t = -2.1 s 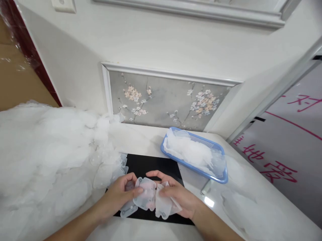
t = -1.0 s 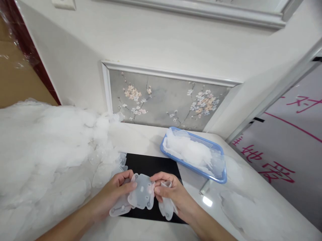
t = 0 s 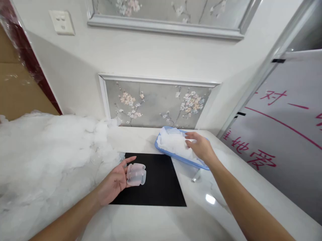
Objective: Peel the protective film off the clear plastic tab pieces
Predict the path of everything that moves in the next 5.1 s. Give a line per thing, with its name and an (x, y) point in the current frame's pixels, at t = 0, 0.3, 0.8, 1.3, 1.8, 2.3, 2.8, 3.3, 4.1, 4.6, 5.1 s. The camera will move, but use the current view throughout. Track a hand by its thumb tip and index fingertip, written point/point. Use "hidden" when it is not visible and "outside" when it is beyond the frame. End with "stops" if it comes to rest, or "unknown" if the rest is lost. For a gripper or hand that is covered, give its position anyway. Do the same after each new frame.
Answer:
blue plastic basket of tabs: (181, 147) (181, 147) (181, 147) (181, 147) (181, 147) (181, 147) (181, 147) (181, 147) (156, 140) (152, 145) (152, 145)
clear plastic tab: (136, 174) (138, 176) (140, 179) (139, 177) (142, 181) (153, 174) (177, 143) hidden hidden hidden hidden
clear plastic tab: hidden hidden (170, 172) (171, 169) (159, 192) (176, 199) (184, 153) hidden hidden hidden hidden
left hand: (125, 183)/(135, 158) (126, 186)/(138, 159) (122, 192)/(138, 160) (123, 187)/(138, 158) (123, 195)/(141, 163) (119, 169)/(125, 160) (124, 170)/(126, 164) (123, 172)/(126, 164) (123, 169)/(124, 161) stops
right hand: (190, 139)/(188, 135) (176, 159)/(174, 159) (172, 165)/(167, 164) (175, 170)/(166, 168) (151, 187)/(139, 181) (160, 168)/(159, 175) (174, 140)/(178, 147) (205, 135)/(203, 137) (177, 139)/(181, 139) (172, 144)/(172, 138) (170, 148)/(167, 137)

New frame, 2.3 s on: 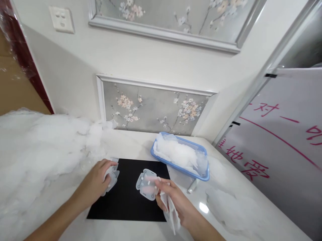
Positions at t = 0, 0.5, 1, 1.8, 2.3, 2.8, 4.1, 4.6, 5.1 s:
blue plastic basket of tabs: (180, 155) (180, 155) (180, 155) (153, 147) (148, 151) stops
clear plastic tab: (147, 184) (174, 151) hidden hidden hidden hidden hidden hidden hidden
clear plastic tab: (172, 214) (181, 162) hidden hidden hidden hidden hidden hidden hidden
right hand: (156, 178)/(154, 185) (172, 147)/(175, 155) (202, 144)/(200, 145) (174, 146)/(178, 146) (168, 151)/(169, 144) (166, 155)/(164, 143) (168, 155)/(163, 143) (167, 155)/(163, 144) (176, 146)/(173, 144)

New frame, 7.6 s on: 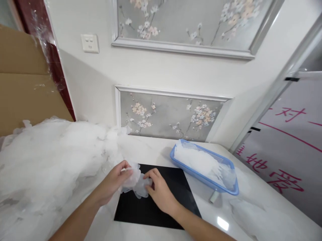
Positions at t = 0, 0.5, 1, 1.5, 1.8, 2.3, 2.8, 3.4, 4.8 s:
clear plastic tab: (131, 176) (145, 192) (148, 191) (149, 191) (150, 191) (151, 192) (150, 188) (147, 178) (147, 182)
clear plastic tab: (144, 182) (163, 185) (169, 190) (170, 191) (171, 193) (171, 195) (167, 190) (173, 193) (171, 194)
left hand: (134, 171)/(128, 175) (144, 176)/(145, 178) (143, 174)/(148, 175) (142, 172)/(148, 174) (141, 171)/(150, 175) (140, 170)/(152, 174) (148, 198)/(152, 174) (149, 181)/(150, 178) (145, 176)/(149, 179)
right hand: (150, 187)/(144, 182) (170, 191)/(171, 195) (179, 181)/(177, 180) (179, 182)/(176, 181) (180, 182)/(176, 181) (179, 183)/(175, 182) (174, 192)/(174, 194) (177, 183)/(173, 186) (185, 160)/(185, 149)

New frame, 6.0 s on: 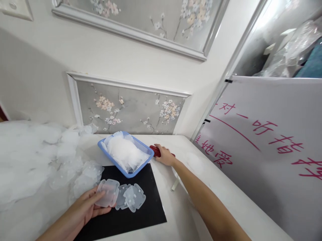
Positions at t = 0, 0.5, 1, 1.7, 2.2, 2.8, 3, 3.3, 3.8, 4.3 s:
blue plastic basket of tabs: (126, 153) (125, 154) (124, 153) (168, 157) stops
clear plastic tab: (134, 197) (134, 197) (134, 197) (134, 197) (134, 197) (136, 196) (139, 199) (136, 192) (135, 198) (135, 206)
left hand: (105, 187)/(113, 187) (106, 187)/(113, 187) (106, 188)/(114, 186) (107, 198)/(114, 192) (100, 205)/(114, 184) (99, 180)/(111, 179) (99, 180)/(111, 180) (98, 180)/(107, 176) stops
right hand: (153, 155)/(154, 146) (149, 154)/(150, 158) (140, 155)/(139, 158) (184, 160)/(187, 159) (194, 155)/(196, 153) (140, 192)/(135, 193) (137, 204)/(134, 189) (142, 192)/(137, 192) (131, 210)/(122, 202) (132, 182)/(130, 190)

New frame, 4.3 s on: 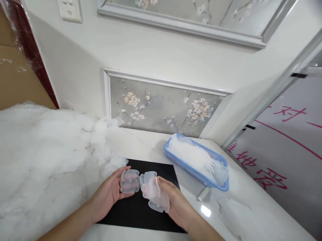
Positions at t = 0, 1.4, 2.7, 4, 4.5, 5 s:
clear plastic tab: (130, 181) (148, 194) hidden hidden hidden hidden
clear plastic tab: (159, 200) (149, 196) hidden hidden hidden hidden
clear plastic tab: (149, 184) (147, 193) hidden hidden hidden hidden
clear plastic tab: hidden hidden (133, 193) (127, 181) (130, 183) (130, 183)
clear plastic tab: hidden hidden (137, 198) (150, 186) stops
left hand: (124, 166)/(131, 167) (129, 175)/(132, 170) (135, 190)/(134, 176) (128, 173)/(124, 182) (126, 180)/(131, 167) (119, 193)/(131, 165)
right hand: (157, 176)/(153, 184) (148, 190)/(141, 185) (137, 195)/(136, 195) (156, 177)/(156, 174) (157, 177)/(156, 177) (158, 190)/(154, 174)

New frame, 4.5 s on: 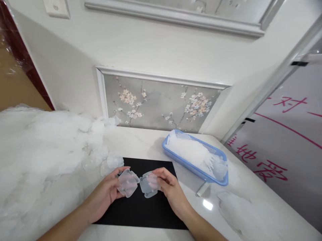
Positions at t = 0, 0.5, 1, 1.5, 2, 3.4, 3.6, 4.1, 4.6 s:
clear plastic tab: hidden hidden hidden hidden hidden hidden (123, 170) (147, 188) (150, 189)
left hand: (123, 180)/(129, 167) (116, 194)/(129, 165) (121, 194)/(132, 169) (126, 174)/(131, 169) (125, 169)/(134, 173) (108, 176)/(112, 166) (115, 182)/(120, 172) (123, 182)/(123, 176) (125, 174)/(121, 182)
right hand: (155, 176)/(155, 176) (157, 189)/(152, 173) (152, 180)/(151, 183) (162, 169)/(155, 173) (158, 175)/(157, 179) (119, 172)/(113, 164) (135, 171)/(126, 171) (158, 186)/(155, 194) (160, 188)/(163, 192)

